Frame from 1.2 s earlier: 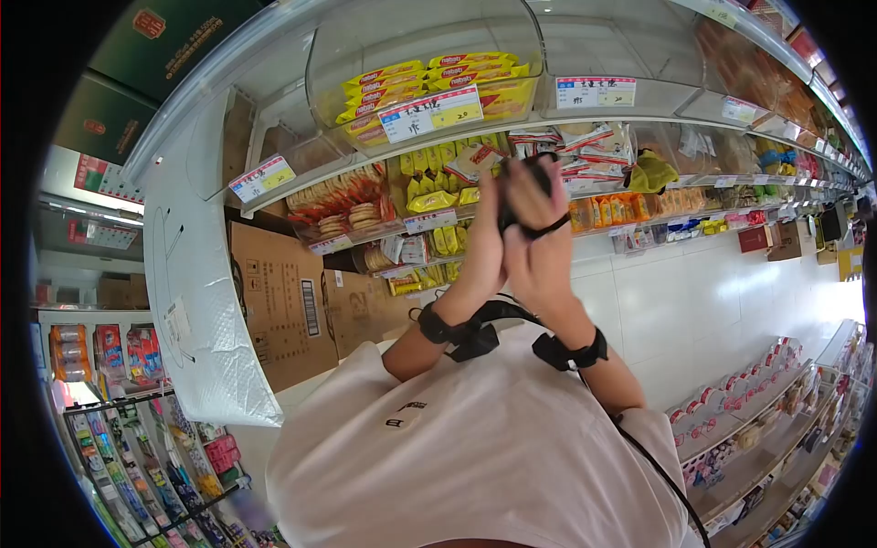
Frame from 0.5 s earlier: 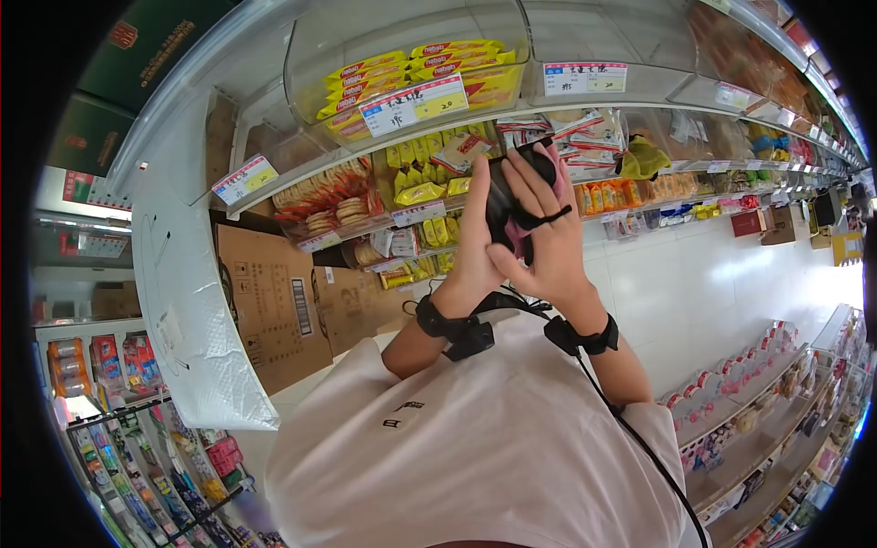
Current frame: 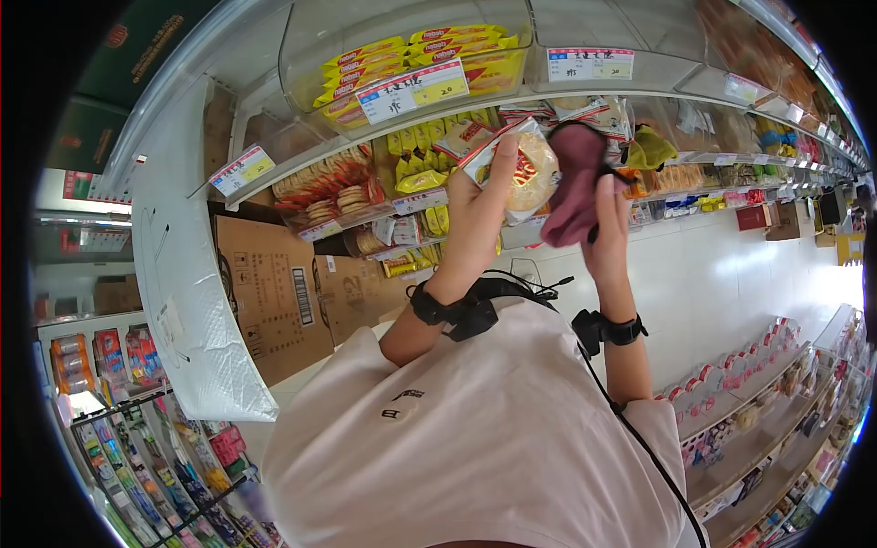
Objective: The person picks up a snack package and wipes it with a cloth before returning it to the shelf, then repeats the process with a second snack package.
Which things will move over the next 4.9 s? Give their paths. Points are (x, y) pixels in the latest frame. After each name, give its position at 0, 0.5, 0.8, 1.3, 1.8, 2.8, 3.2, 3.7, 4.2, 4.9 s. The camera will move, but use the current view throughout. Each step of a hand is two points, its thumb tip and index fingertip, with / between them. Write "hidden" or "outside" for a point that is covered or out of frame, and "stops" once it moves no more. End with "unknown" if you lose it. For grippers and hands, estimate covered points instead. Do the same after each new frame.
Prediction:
red and white rice cracker packet: (519, 171) (512, 153) (508, 177) (464, 148) (474, 184) (561, 165) (566, 180) (583, 170) (586, 159) (546, 127)
pink cloth with dark trim: (574, 185) (544, 185) (551, 174) (497, 184) (533, 227) (595, 232) (599, 236) (609, 227) (610, 221) (596, 204)
left hand: (513, 143)/(530, 146) (491, 146)/(529, 131) (459, 142)/(520, 133) (425, 150)/(534, 144) (461, 151)/(480, 143) (519, 159)/(522, 148) (562, 183)/(566, 177) (575, 185)/(569, 173) (569, 183)/(556, 166) (521, 143)/(526, 145)
right hand: (583, 186)/(576, 182) (542, 235)/(530, 187) (524, 224)/(529, 164) (469, 239)/(462, 196) (519, 200)/(520, 202) (575, 237)/(576, 219) (590, 247)/(596, 221) (587, 212)/(595, 232) (599, 193)/(593, 200) (591, 180)/(581, 174)

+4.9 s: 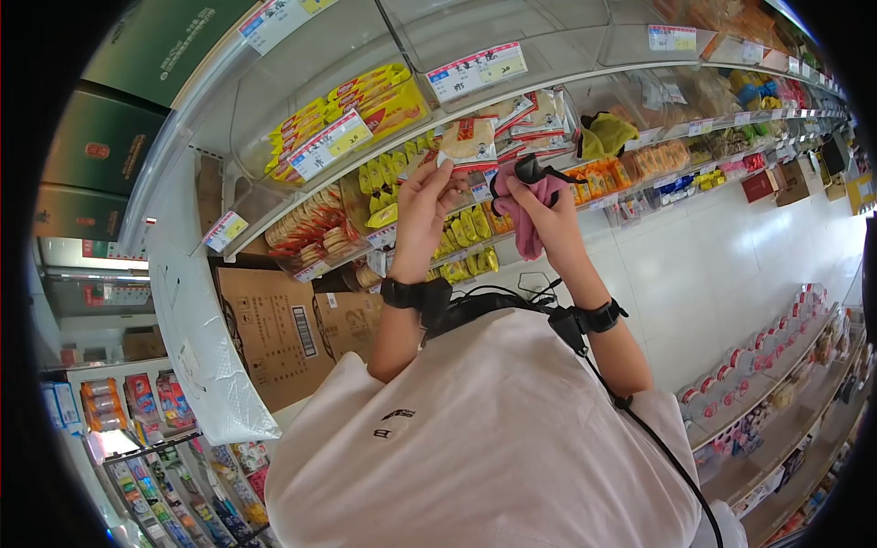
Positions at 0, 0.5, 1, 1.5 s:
pink cloth with dark trim: (526, 205) (546, 220) (530, 223) (442, 249)
left hand: (445, 164)/(452, 164) (449, 146)/(455, 155) (454, 196)/(455, 210) (400, 279)/(396, 287)
right hand: (513, 183)/(507, 179) (538, 196)/(531, 195) (527, 200)/(521, 200) (434, 232)/(433, 229)

